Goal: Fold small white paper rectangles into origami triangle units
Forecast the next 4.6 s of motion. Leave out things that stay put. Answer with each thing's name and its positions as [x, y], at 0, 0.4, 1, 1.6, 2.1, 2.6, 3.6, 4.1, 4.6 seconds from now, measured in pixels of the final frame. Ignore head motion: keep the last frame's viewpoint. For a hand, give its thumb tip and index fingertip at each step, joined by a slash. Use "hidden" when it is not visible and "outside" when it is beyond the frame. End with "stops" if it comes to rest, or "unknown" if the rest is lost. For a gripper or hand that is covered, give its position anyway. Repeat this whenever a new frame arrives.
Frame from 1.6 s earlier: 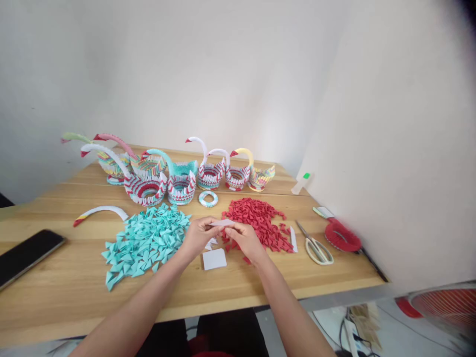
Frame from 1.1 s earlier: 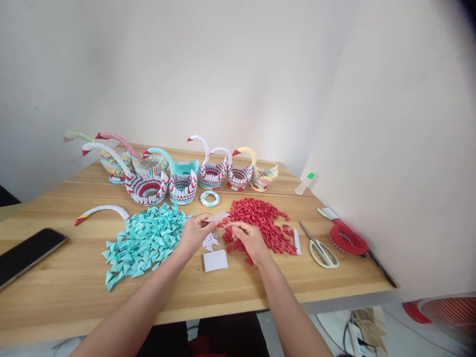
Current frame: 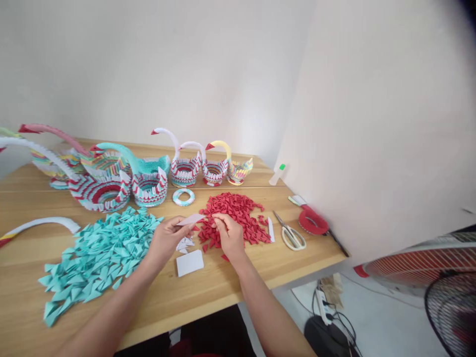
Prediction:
small white paper rectangle: [191, 220] [197, 224] [187, 215] [182, 211] stops
left hand: [196, 225]/[194, 228] [199, 228]/[198, 229] [193, 221]/[192, 223] [188, 219]/[186, 222] stops
right hand: [218, 219]/[212, 217] [200, 236]/[196, 229] [205, 230]/[199, 227] [222, 223]/[216, 221] unknown

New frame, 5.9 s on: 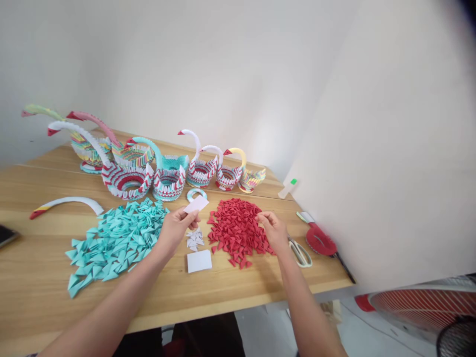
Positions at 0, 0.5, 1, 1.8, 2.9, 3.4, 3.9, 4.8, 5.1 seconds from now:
right hand: [259, 218]/[255, 219] [244, 208]/[241, 209] [250, 211]/[247, 210] [232, 210]/[225, 207] [252, 213]/[250, 211] [250, 218]/[250, 215] [255, 217]/[255, 212] [217, 212]/[216, 213] [218, 216]/[216, 216]

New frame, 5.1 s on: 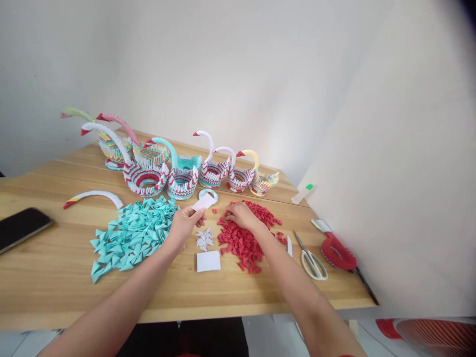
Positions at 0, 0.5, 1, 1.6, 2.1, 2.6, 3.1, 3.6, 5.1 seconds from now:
right hand: [227, 216]/[226, 217] [228, 221]/[230, 219] [244, 211]/[242, 214] [259, 206]/[254, 206] [250, 211]/[244, 211] [211, 211]/[214, 211] [251, 206]/[248, 207] [250, 209]/[246, 211] [240, 218]/[232, 215]

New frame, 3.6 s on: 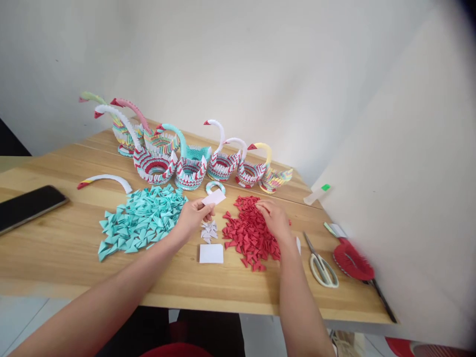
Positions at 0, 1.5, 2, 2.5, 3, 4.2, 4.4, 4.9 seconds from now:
small white paper rectangle: [213, 198] [215, 199] [214, 199] [214, 199] [213, 197] [195, 198] stops
left hand: [216, 205]/[213, 212] [217, 205]/[213, 213] [216, 206]/[213, 212] [216, 205]/[213, 212] [212, 204]/[211, 211] [226, 219]/[229, 214] stops
right hand: [258, 206]/[253, 207] [247, 214]/[239, 210] [239, 216]/[236, 212] [245, 210]/[240, 207] [241, 211]/[238, 209] [232, 217]/[229, 217] stops

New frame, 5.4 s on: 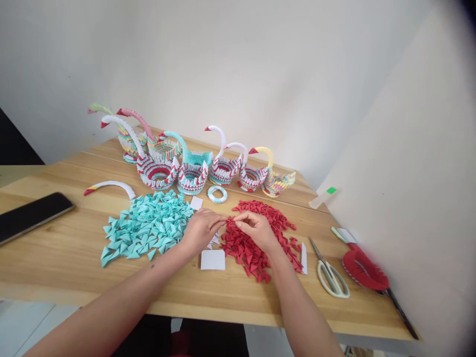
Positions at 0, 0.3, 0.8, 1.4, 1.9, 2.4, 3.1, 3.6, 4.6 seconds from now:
left hand: [225, 221]/[228, 221] [224, 220]/[225, 222] [224, 220]/[226, 225] [221, 216]/[224, 216] [219, 215]/[223, 213] [221, 217]/[226, 215] [224, 218]/[229, 217] [230, 224]/[229, 229] [227, 220]/[226, 227]
right hand: [235, 223]/[233, 221] [245, 218]/[243, 217] [245, 219]/[242, 217] [253, 210]/[251, 213] [235, 219]/[231, 216] [240, 217]/[235, 218] [235, 221]/[233, 215] [229, 227]/[225, 216] [230, 223]/[232, 223]

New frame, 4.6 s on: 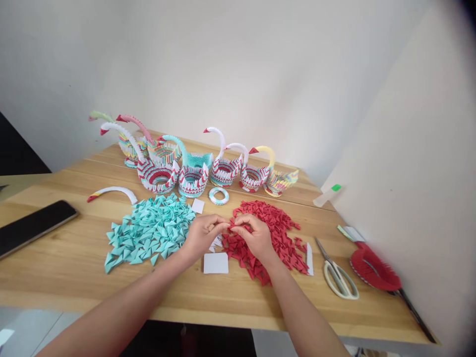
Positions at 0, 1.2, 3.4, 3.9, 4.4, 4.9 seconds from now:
left hand: [229, 223]/[228, 230] [228, 220]/[222, 234] [262, 302]/[279, 335] [202, 213]/[211, 214] stops
right hand: [232, 226]/[234, 226] [239, 225]/[233, 213] [257, 200]/[251, 199] [244, 203]/[241, 204] [250, 204]/[246, 204] [263, 215]/[258, 215]

